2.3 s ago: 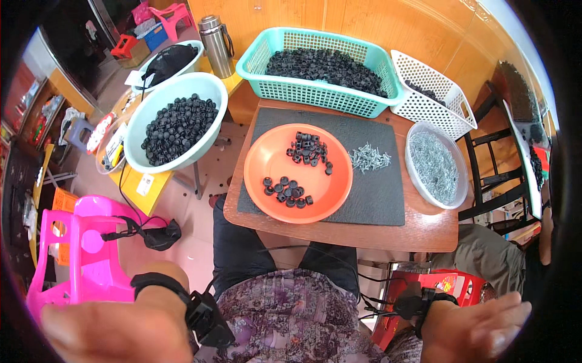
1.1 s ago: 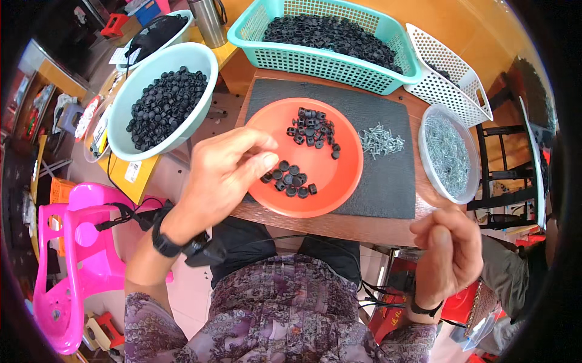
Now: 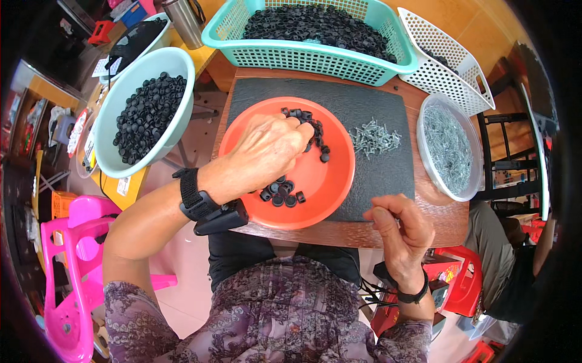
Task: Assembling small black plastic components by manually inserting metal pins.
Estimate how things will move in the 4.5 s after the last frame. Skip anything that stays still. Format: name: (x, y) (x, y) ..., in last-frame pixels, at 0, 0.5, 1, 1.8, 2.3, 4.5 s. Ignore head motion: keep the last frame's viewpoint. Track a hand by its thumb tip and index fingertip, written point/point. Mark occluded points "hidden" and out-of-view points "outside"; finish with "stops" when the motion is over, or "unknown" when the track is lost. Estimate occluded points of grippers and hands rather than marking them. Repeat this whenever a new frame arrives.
small black plastic plunger: hidden hidden (311, 194) (295, 212) (284, 221) (298, 220)
left hand: (292, 153)/(297, 140) (302, 158)/(302, 148) (307, 202)/(309, 188) (291, 220)/(286, 199) (271, 226)/(281, 208) (295, 222)/(292, 207)
right hand: (377, 211)/(378, 204) (374, 214)/(375, 207) (361, 210)/(360, 201) (305, 221)/(309, 211) (304, 230)/(310, 214) (374, 177)/(372, 169)

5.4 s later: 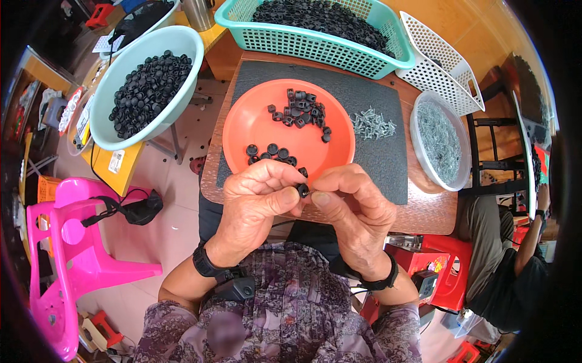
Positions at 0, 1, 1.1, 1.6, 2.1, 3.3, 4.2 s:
small black plastic plunger: (302, 191) (301, 190) (301, 187) (284, 183) (284, 186) (282, 163) (284, 173)
small metal pin: (312, 191) (310, 188) (310, 188) (292, 184) (292, 186) (291, 160) (292, 172)
round black plastic housing: hidden hidden hidden hidden hidden (291, 182) (286, 199)
left hand: (295, 190)/(296, 178) (301, 190)/(301, 178) (299, 188)/(299, 176) (277, 181)/(278, 172) (277, 185)/(278, 175) (277, 168)/(276, 153) (280, 176)/(278, 164)
right hand: (320, 197)/(321, 187) (313, 200)/(316, 185) (321, 192)/(325, 175) (345, 141)/(334, 126) (314, 135)/(306, 131) (287, 195)/(298, 177) (297, 203)/(294, 186)

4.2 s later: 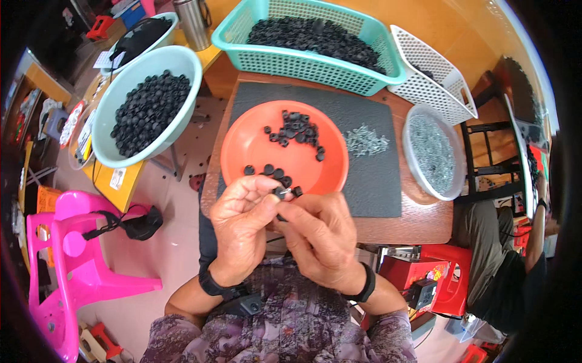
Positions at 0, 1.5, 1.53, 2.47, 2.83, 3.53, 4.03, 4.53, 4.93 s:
small black plastic plunger: (279, 192) (296, 212) (295, 212) (298, 217) (301, 219) (298, 220) (304, 226) stops
round black plastic housing: (282, 217) (306, 209) (306, 209) (308, 214) (311, 213) (307, 216) (310, 221) (311, 219) (316, 219)
left hand: (275, 196)/(274, 184) (295, 218)/(291, 206) (295, 217)/(291, 206) (302, 225)/(295, 210) (307, 229)/(297, 215) (304, 225)/(297, 204) (311, 237)/(304, 207) (310, 237)/(306, 206) (312, 233)/(304, 216)
right hand: (292, 220)/(288, 205) (317, 210)/(308, 194) (317, 210)/(308, 194) (316, 214)/(314, 202) (321, 213)/(316, 201) (316, 218)/(315, 206) (319, 222)/(319, 211) (322, 220)/(321, 213) (330, 213)/(323, 210)

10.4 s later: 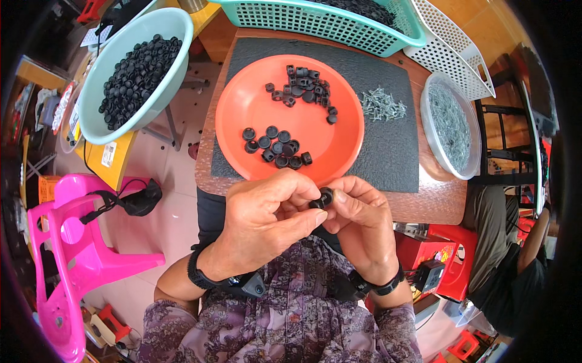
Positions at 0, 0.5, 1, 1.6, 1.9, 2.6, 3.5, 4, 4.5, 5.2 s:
small black plastic plunger: (316, 204) (321, 208) (325, 207) (325, 206) (326, 206) (327, 208) (329, 222) (331, 223) (329, 219) (333, 214)
round black plastic housing: (326, 196) (331, 198) (333, 200) (332, 201) (332, 200) (333, 204) (334, 219) (335, 221) (334, 217) (338, 213)
left hand: (318, 210)/(312, 199) (323, 219)/(319, 198) (326, 215)/(323, 202) (327, 211)/(324, 199) (325, 214)/(321, 202) (334, 219)/(332, 191) (342, 235)/(326, 208) (343, 236)/(329, 211) (332, 233)/(329, 199) (334, 226)/(336, 189)
right hand: (341, 190)/(332, 191) (348, 195)/(340, 192) (350, 199)/(343, 194) (347, 198)/(341, 194) (346, 198)/(340, 194) (344, 206)/(342, 196) (340, 219)/(342, 213) (342, 225)/(346, 221) (341, 230)/(348, 213) (338, 228)/(355, 206)

